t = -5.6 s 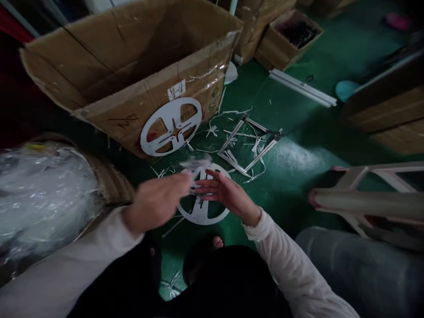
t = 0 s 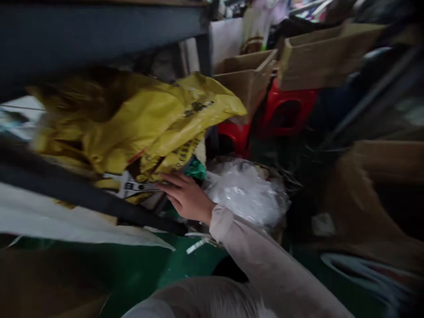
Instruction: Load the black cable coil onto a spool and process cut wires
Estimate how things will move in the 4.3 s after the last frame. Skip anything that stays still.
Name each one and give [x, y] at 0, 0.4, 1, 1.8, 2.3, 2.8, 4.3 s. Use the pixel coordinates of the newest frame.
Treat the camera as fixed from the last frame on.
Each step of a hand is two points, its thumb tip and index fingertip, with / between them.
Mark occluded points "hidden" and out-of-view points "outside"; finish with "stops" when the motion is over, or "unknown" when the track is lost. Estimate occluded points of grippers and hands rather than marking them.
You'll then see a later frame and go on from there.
right hand: [169, 194]/[154, 187] [358, 312]/[377, 316] outside unknown

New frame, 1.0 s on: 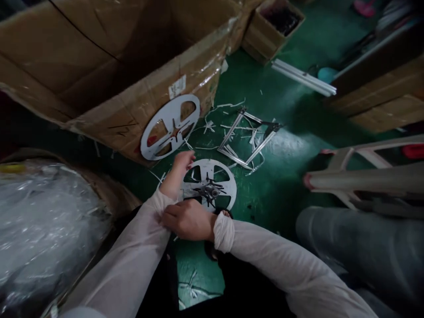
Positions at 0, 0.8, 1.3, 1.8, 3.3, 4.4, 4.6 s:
left hand: [188, 147]/[187, 151] [275, 236]/[267, 234] [201, 200]/[201, 197] [216, 180]/[213, 181] [209, 181]/[213, 169] [210, 178]/[212, 170] [210, 179]/[214, 173]
right hand: [162, 225]/[164, 224] [237, 168]/[236, 166] [219, 196]/[218, 189] [227, 193]/[224, 193] [214, 214]/[212, 210] [226, 193]/[224, 189] [227, 191]/[224, 191]

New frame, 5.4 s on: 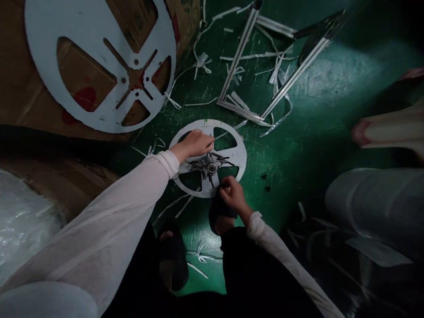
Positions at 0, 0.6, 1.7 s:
right hand: [222, 188]/[221, 179] [211, 186]/[209, 178] [221, 177]/[217, 168]

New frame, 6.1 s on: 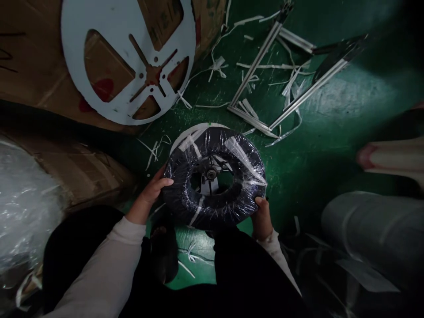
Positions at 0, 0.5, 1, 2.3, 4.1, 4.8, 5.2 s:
black plastic-wrapped cable coil: [214, 178] [214, 178] [213, 175] [208, 170] [212, 162] stops
left hand: [172, 179]/[176, 165] [172, 178]/[177, 166] [177, 180]/[177, 163] [174, 170]/[179, 156] [191, 176]/[191, 173] [202, 166]/[182, 148] [199, 166]/[184, 147]
right hand: [257, 195]/[250, 184] [254, 198]/[252, 182] [253, 190]/[244, 179] [238, 184]/[232, 173] [217, 185]/[212, 177] [226, 182]/[227, 173] [232, 164]/[242, 152]

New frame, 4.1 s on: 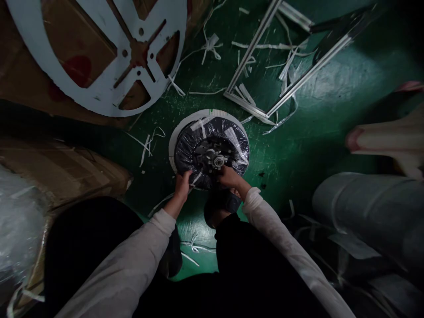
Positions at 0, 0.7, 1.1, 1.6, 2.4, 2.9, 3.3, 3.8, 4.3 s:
left hand: [191, 170]/[189, 167] [201, 159]/[179, 141] [198, 159]/[181, 140] [196, 159]/[182, 138] [198, 163]/[178, 135] [219, 140]/[215, 112] [215, 137]/[215, 114] [209, 149]/[196, 117] [194, 162]/[183, 130]
right hand: [217, 177]/[211, 170] [227, 174]/[227, 165] [232, 155]/[241, 142] [233, 155]/[239, 143] [215, 184]/[213, 166] [214, 184]/[212, 166] [219, 187]/[214, 170] [215, 193]/[210, 179] [216, 194]/[211, 184]

